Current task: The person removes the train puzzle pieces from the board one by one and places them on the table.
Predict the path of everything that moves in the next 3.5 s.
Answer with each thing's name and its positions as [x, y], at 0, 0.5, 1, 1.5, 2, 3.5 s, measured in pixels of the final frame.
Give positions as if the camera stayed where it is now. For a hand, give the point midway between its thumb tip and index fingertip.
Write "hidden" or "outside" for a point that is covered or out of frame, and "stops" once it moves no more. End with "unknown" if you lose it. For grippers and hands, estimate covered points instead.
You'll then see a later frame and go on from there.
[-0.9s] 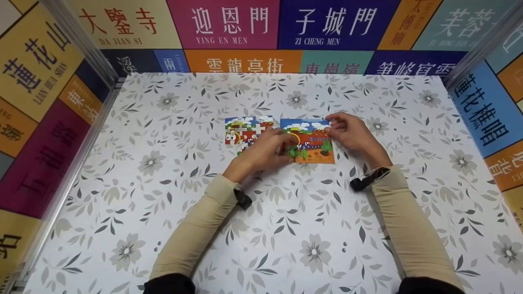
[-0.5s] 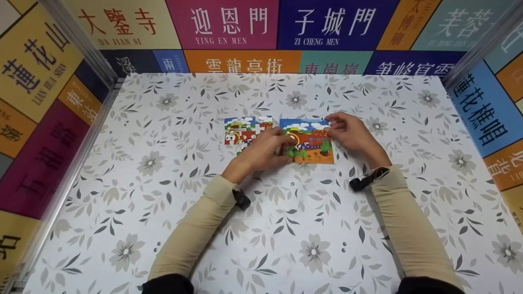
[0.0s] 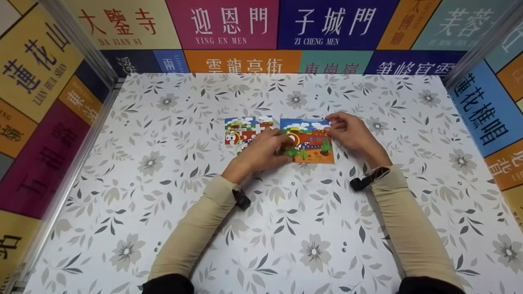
green corner jigsaw piece: [291, 153] [291, 154] [288, 152] [272, 144] [249, 145] [233, 156]
left hand: [298, 148] [298, 151] [296, 149] [282, 137] [268, 135] [238, 152]

